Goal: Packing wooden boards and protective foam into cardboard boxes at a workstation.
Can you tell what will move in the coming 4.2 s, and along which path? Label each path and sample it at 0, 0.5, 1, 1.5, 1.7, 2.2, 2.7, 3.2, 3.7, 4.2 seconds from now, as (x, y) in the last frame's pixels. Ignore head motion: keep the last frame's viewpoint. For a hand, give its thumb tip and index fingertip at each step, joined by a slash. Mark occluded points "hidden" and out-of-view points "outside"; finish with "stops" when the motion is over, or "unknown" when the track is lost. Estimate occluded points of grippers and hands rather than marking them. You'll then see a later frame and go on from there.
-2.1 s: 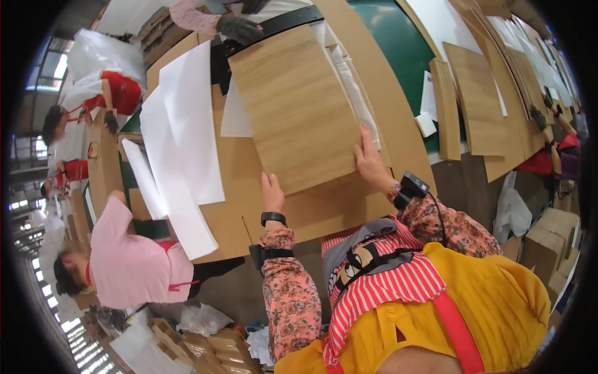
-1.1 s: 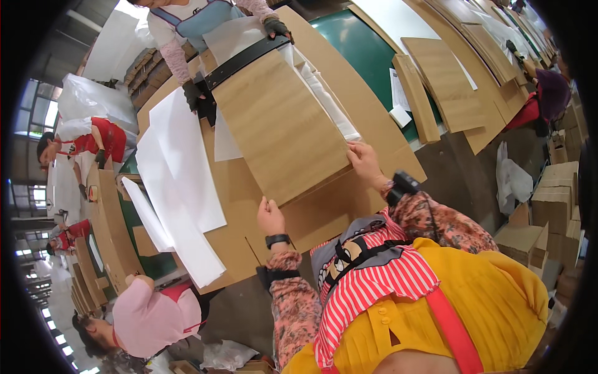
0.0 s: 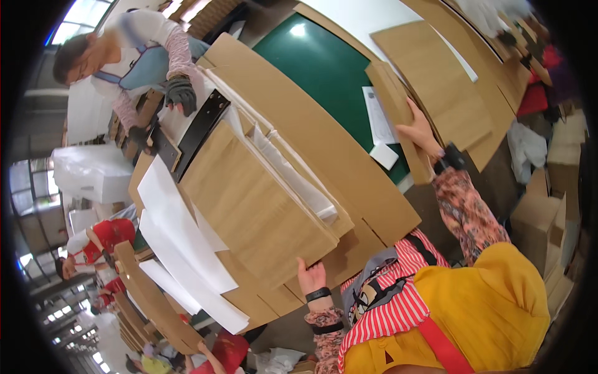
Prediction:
wooden board: (254, 208) (253, 207) (265, 198) (255, 207) (249, 208) (233, 209) stops
long narrow cardboard box: (400, 120) (294, 181) (300, 173) (296, 180) (295, 182) (289, 183) stops
small white foam block: (384, 156) (384, 156) (384, 156) (384, 156) (384, 156) (351, 168) (249, 118) (242, 121) (230, 123) (231, 121)
left hand: (295, 260)/(300, 252) (302, 263)/(306, 257) (250, 254)/(252, 255) (247, 258)/(248, 258) (240, 263)/(237, 263) (353, 175)/(336, 164) (237, 147)/(232, 150) (229, 133)/(229, 136) (227, 132)/(229, 135) (237, 137)/(227, 135)
right hand: (397, 128)/(405, 99) (299, 194)/(303, 159) (299, 169)/(301, 150) (301, 179)/(306, 160) (306, 182)/(307, 164) (357, 175)/(352, 148) (251, 122)/(251, 106) (245, 120)/(246, 110) (238, 123)/(239, 114) (325, 122)/(325, 110)

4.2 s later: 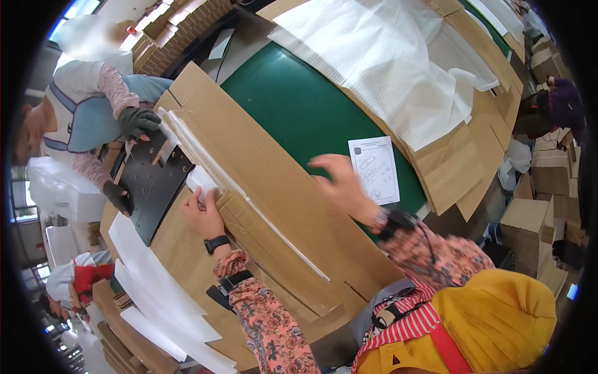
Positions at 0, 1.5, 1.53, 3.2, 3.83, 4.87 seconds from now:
small white foam block: (201, 181) (186, 247) (186, 247) hidden hidden hidden
left hand: (209, 193)/(198, 190) (373, 326)/(371, 321) (371, 330)/(369, 326) outside outside outside
right hand: (316, 181)/(316, 166) (339, 319)/(333, 311) (351, 323)/(346, 317) outside outside outside

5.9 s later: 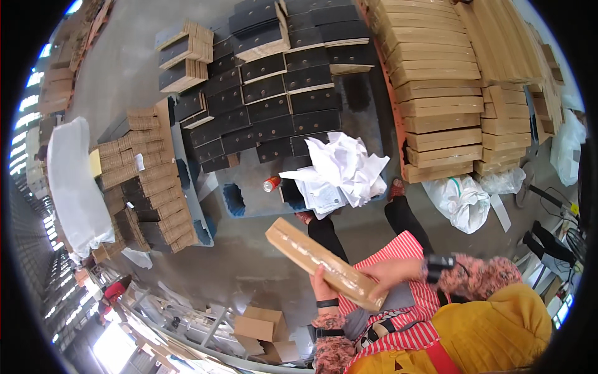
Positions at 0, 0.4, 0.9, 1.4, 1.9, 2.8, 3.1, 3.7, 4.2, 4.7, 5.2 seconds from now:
long narrow cardboard box: (325, 264) (288, 267) (273, 269) (278, 268) (281, 265) (306, 266) (303, 261) (293, 255) (296, 268) stops
bunch of short black panels: (316, 122) (316, 122) (270, 128) (273, 133) (242, 169) (318, 288) (314, 284) (300, 282) (301, 291) stops
left hand: (321, 267)/(318, 256) (283, 275)/(292, 259) (266, 277)/(283, 262) (271, 277)/(286, 261) (286, 276)/(285, 263) (302, 293)/(310, 276) (297, 292)/(307, 275) (285, 285)/(294, 268) (283, 294)/(292, 279) stops
right hand: (367, 289)/(356, 262) (282, 149)/(276, 138) (278, 143)/(267, 121) (281, 139)/(269, 121) (255, 177)/(238, 156) (320, 200)/(329, 185) (326, 193)/(333, 179) (367, 165)/(378, 164) (332, 191)/(348, 183) (333, 191)/(346, 184) (324, 192)/(340, 183)

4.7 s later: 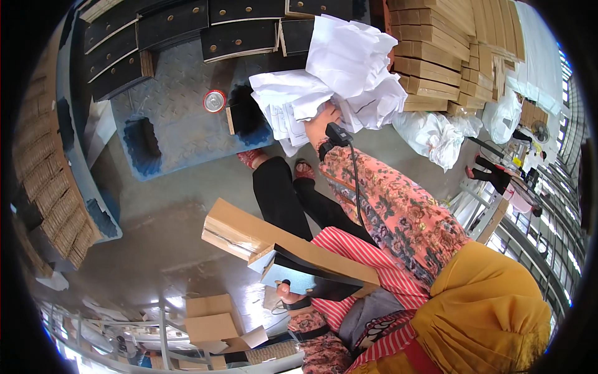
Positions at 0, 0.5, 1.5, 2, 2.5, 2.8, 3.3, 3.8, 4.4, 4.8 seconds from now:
long narrow cardboard box: (285, 241) (285, 243) (291, 244) (287, 244) (286, 244) (289, 250) (302, 360) (236, 353) (161, 338) (144, 329)
bunch of short black panels: (308, 276) (310, 277) (311, 278) (308, 278) (309, 275) (308, 280) outside (276, 367) (190, 357) (166, 351)
printed instruction sheet: hidden hidden (278, 118) (277, 116) (299, 122) (323, 151) outside (222, 330) (128, 341) (127, 307)
left hand: (282, 289)/(282, 258) (286, 291)/(285, 260) (283, 293)/(286, 263) (285, 297)/(282, 262) (285, 289)/(285, 257) (284, 290)/(279, 254) outside/(279, 348) (233, 367)/(214, 334) (177, 364)/(165, 337) (155, 354)/(148, 328)
right hand: (303, 116)/(327, 105) (289, 119)/(316, 104) (291, 123)/(307, 114) (292, 123)/(306, 115) (316, 130)/(325, 124) (344, 162)/(347, 163) (400, 371)/outside unknown

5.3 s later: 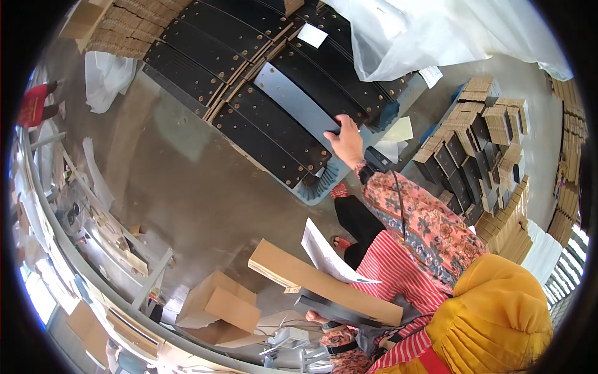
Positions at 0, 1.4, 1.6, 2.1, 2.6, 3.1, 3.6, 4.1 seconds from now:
long narrow cardboard box: (322, 284) (251, 253) (254, 267) (218, 298) (191, 349) outside outside outside
bunch of short black panels: (336, 309) (272, 316) (270, 320) hidden hidden hidden outside outside
printed instruction sheet: (327, 257) (254, 207) (243, 213) (240, 249) (194, 306) (187, 352) outside (227, 371)
long black panel: (297, 103) (243, 295) (242, 304) (266, 325) (223, 358) outside outside outside
small white foam block: hidden hidden hidden hidden (212, 228) outside outside outside
left hand: (307, 309)/(308, 285) (205, 294)/(229, 250) (213, 295)/(235, 250) (253, 343)/(249, 305) (227, 366)/(211, 342) outside/(205, 371) outside outside
right hand: (325, 134)/(336, 119) (533, 174)/(519, 161) (502, 5)/(491, 1) unknown

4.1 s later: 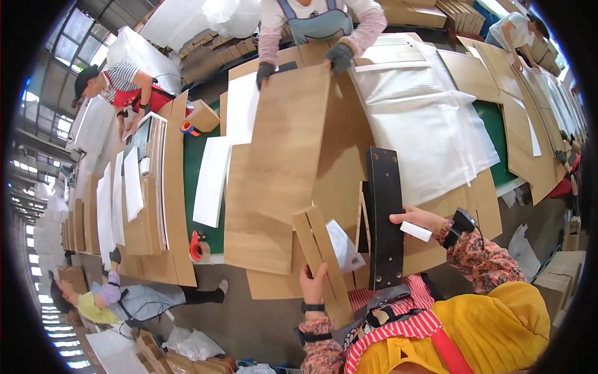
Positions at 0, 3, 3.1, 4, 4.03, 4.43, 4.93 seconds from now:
long narrow cardboard box: (322, 265) (413, 184) (426, 181) (496, 163) (495, 160) (491, 154) (492, 149)
bunch of short black panels: (364, 217) (304, 86) stops
printed instruction sheet: (344, 247) (483, 124) stops
long black panel: (385, 218) hidden hidden (373, 76) stops
small white foam block: (416, 231) (481, 144) (491, 137) hidden hidden hidden hidden
wooden board: (241, 210) (241, 210) (241, 210) (241, 210) (241, 210) (241, 208) (291, 201)
left hand: (323, 266)/(316, 260) (387, 182)/(395, 179) (398, 179)/(404, 177) (313, 220)/(306, 219) (294, 226)/(287, 227) (241, 258)/(252, 261) (315, 258)/(327, 256)
right hand: (391, 217)/(392, 217) (495, 130)/(495, 137) (498, 122)/(496, 129) (498, 167)/(493, 168) (502, 162)/(497, 162) (501, 146)/(504, 145) (320, 211)/(317, 191)

